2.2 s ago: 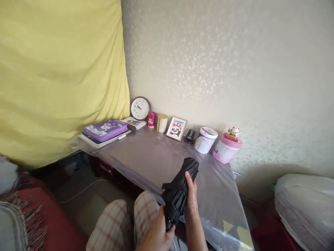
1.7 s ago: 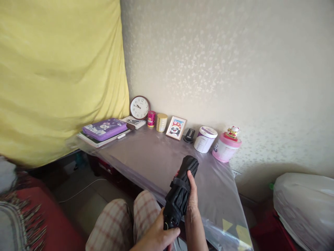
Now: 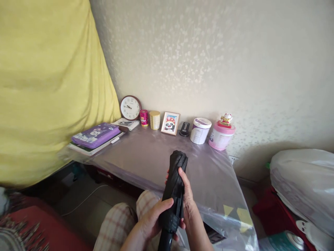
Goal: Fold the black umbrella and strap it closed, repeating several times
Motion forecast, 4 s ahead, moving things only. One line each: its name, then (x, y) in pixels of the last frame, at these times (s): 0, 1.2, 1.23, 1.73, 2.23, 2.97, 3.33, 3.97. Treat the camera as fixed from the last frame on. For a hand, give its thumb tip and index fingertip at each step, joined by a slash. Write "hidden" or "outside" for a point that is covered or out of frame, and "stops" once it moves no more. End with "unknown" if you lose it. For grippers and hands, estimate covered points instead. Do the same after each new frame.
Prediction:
black folding umbrella: (173, 193) (178, 189) (178, 189) (174, 192) (167, 188) (178, 195) (170, 191) (164, 190)
left hand: (172, 197)/(182, 204) (172, 192)/(169, 185) (174, 194)/(169, 184) (179, 206)/(180, 198) (170, 194)/(170, 201) (176, 202)/(181, 214) (168, 199)/(174, 202) (167, 198)/(168, 192)
right hand: (180, 168)/(170, 172) (184, 168)/(177, 171) (184, 168)/(177, 171) (180, 171)/(173, 172) (185, 172)/(180, 169) (166, 193)/(162, 189) (171, 198)/(173, 201) (180, 194)/(186, 205)

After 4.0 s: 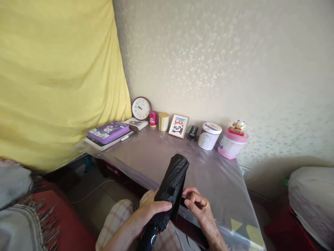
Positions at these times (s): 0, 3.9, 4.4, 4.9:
black folding umbrella: (169, 193) (176, 201) (178, 190) (173, 179)
left hand: (171, 202)/(173, 196) (178, 216)/(177, 202) (170, 218)/(162, 186) (169, 197)/(162, 180)
right hand: (185, 200)/(190, 212) (185, 175)/(179, 175) (193, 161)/(194, 163) (197, 165)/(197, 164)

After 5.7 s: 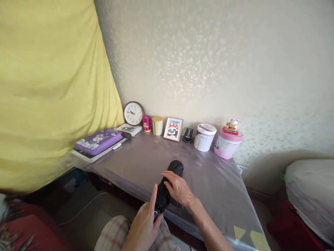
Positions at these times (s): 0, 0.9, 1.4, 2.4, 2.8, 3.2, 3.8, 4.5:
black folding umbrella: (166, 188) (165, 187) (164, 187) (165, 187) (166, 186) (165, 186) (163, 185) (160, 180)
left hand: (158, 212)/(154, 187) (157, 214)/(160, 191) (157, 215)/(160, 192) (156, 213)/(159, 189) (155, 211)/(161, 190) (155, 212)/(159, 190) (153, 201)/(149, 186) (140, 199)/(144, 179)
right hand: (167, 182)/(160, 175) (166, 182)/(160, 178) (166, 180)/(161, 180) (169, 176)/(166, 178) (178, 181)/(176, 184) (176, 187)/(170, 183) (198, 190)/(192, 189) (202, 192)/(196, 191)

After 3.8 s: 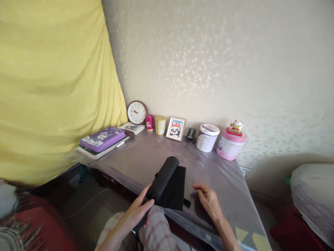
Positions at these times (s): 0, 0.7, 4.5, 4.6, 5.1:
black folding umbrella: (165, 183) (161, 179) hidden (184, 188) (189, 190)
left hand: (155, 198)/(151, 184) (142, 197)/(146, 177) unknown

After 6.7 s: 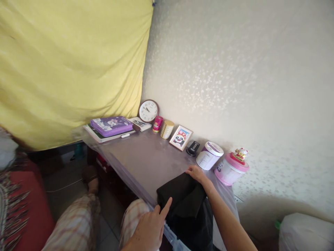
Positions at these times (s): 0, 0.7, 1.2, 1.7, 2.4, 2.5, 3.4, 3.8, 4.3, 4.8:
black folding umbrella: (184, 208) (184, 209) (185, 209) (184, 208) (184, 209) (183, 208) (182, 209) (182, 206) (182, 206) (185, 200)
left hand: (161, 222)/(171, 199) (159, 222)/(169, 199) (159, 222)/(168, 200) (158, 223)/(168, 201) (158, 224)/(169, 202) (158, 223)/(169, 202) (158, 223)/(172, 201) (159, 222)/(170, 200) (159, 222)/(168, 202) (162, 221)/(167, 206)
right hand: (187, 171)/(188, 173) (181, 181)/(180, 178) (213, 178)/(209, 175) (211, 208)/(204, 205) (186, 177)/(181, 176) (182, 176)/(178, 175) (173, 177)/(171, 179) (179, 191)/(174, 189) (190, 176)/(188, 170) (163, 196)/(156, 195)

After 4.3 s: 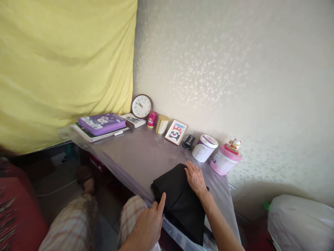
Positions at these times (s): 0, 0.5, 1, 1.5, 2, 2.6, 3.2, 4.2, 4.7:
right hand: (186, 169)/(184, 163) (159, 190)/(152, 190) (201, 174)/(195, 172) (207, 213)/(199, 210) (186, 174)/(182, 173) (170, 170)/(168, 171) (168, 170)/(167, 171) (184, 163)/(183, 164) (180, 163)/(181, 167)

